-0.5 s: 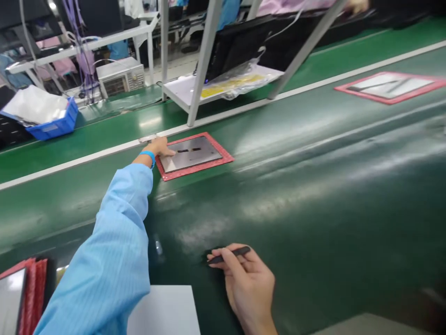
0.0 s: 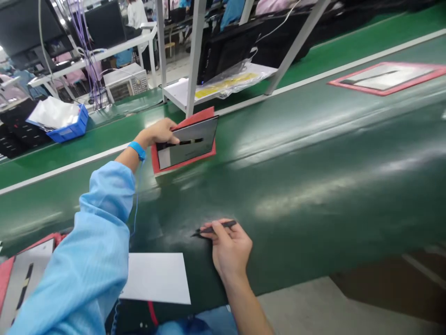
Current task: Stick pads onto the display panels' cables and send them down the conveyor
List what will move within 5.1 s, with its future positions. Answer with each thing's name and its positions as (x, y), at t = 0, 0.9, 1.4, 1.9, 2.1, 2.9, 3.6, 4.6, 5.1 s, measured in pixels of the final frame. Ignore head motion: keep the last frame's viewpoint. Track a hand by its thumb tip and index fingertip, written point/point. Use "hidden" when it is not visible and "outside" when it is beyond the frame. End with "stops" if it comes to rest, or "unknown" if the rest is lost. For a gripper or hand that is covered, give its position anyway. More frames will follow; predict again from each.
black tweezers: (216, 228) (141, 229) (136, 224) (139, 223) (162, 224) (206, 246) (211, 246) (216, 245) (220, 252)
display panel on pink bubble wrap: (186, 143) (194, 229) stops
small yellow tape piece: hidden hidden (133, 241) (130, 240) (152, 241) (190, 265) (192, 265) (195, 265) (189, 270)
left hand: (181, 144)/(179, 139) (126, 247)/(125, 235) (132, 246)/(129, 233) (131, 245)/(128, 232) (129, 241)/(127, 231) (177, 262)/(184, 258) (178, 262)/(185, 259) (188, 261)/(186, 258) (209, 302)/(200, 269)
right hand: (212, 219)/(217, 224) (133, 227)/(142, 224) (130, 222)/(138, 221) (132, 219)/(140, 218) (156, 219)/(166, 218) (197, 241)/(205, 243) (204, 243)/(208, 246) (209, 242)/(212, 247) (211, 246)/(220, 251)

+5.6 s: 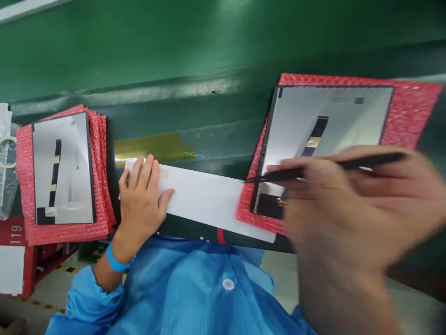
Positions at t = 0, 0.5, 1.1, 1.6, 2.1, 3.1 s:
black tweezers: (324, 168) (189, 154) (373, 151) (392, 166) (395, 163) (397, 164)
small gray adhesive pad: (175, 156) (175, 156) (283, 177) (306, 193) (307, 192) (298, 197)
left hand: (168, 186)/(157, 159) (176, 190)/(160, 161) (174, 187)/(169, 162) (283, 203)/(285, 182) (283, 205)/(286, 183) (275, 201)/(301, 191)
right hand: (301, 158)/(342, 163) (180, 149)/(193, 150) (370, 141)/(398, 144) (370, 155)/(392, 162) (362, 152)/(392, 160) (357, 159)/(386, 161)

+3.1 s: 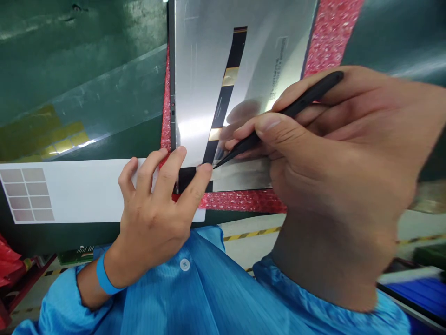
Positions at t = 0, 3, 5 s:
black tweezers: (279, 119) outside hidden
display panel on pink bubble wrap: (237, 82) outside hidden
left hand: (183, 187)/(203, 169) outside unknown

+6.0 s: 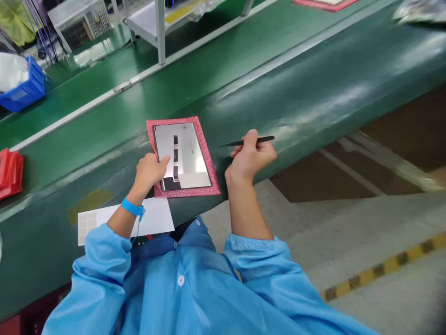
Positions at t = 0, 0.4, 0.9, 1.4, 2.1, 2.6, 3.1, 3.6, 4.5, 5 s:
black tweezers: (247, 141) (223, 149) (106, 184) (112, 183) (167, 165) (179, 171) (181, 169) (182, 168) (190, 172) (143, 191)
display panel on pink bubble wrap: (182, 133) (184, 158) stops
white backing sheet with gray pads: (127, 221) (125, 227) (111, 229) (111, 229) (111, 229) (111, 229) (111, 229) (111, 229) (111, 229) (113, 234)
small yellow tape piece: hidden hidden (112, 201) (112, 200) (160, 184) (166, 188) (166, 187) (167, 187) (171, 191) (172, 192)
right hand: (254, 129)/(243, 140) (220, 140)/(220, 149) (95, 183)/(109, 182) (104, 182)/(113, 181) (158, 160)/(169, 164) (171, 165)/(177, 170) (174, 166)/(177, 170) (175, 167)/(176, 169) (184, 166)/(191, 171) (135, 190)/(146, 192)

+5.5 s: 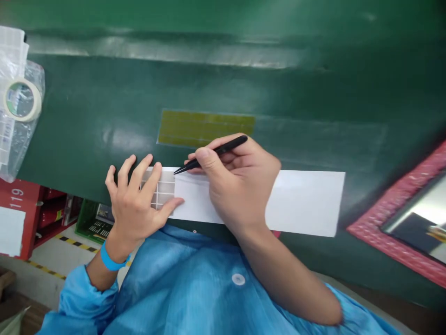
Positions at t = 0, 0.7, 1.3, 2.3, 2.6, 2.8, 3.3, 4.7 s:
black tweezers: (211, 154) (219, 154) outside outside outside outside outside outside
white backing sheet with gray pads: (233, 198) (235, 196) (196, 173) stops
small gray adhesive pad: (167, 176) (170, 188) (445, 218) (411, 217) (411, 217) (409, 217) (410, 217) (391, 215)
left hand: (183, 196)/(163, 167) (186, 197)/(163, 166) (373, 207)/(433, 199) (377, 204)/(445, 211) (380, 206)/(444, 212) (379, 206)/(444, 211) (376, 206)/(443, 206) (381, 207)/(440, 213)
right hand: (195, 143)/(205, 154) (209, 142)/(217, 153) outside outside outside outside outside outside

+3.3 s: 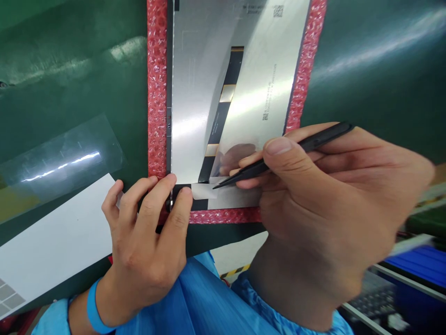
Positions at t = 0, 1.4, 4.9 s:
black tweezers: (283, 155) (289, 154) (355, 77)

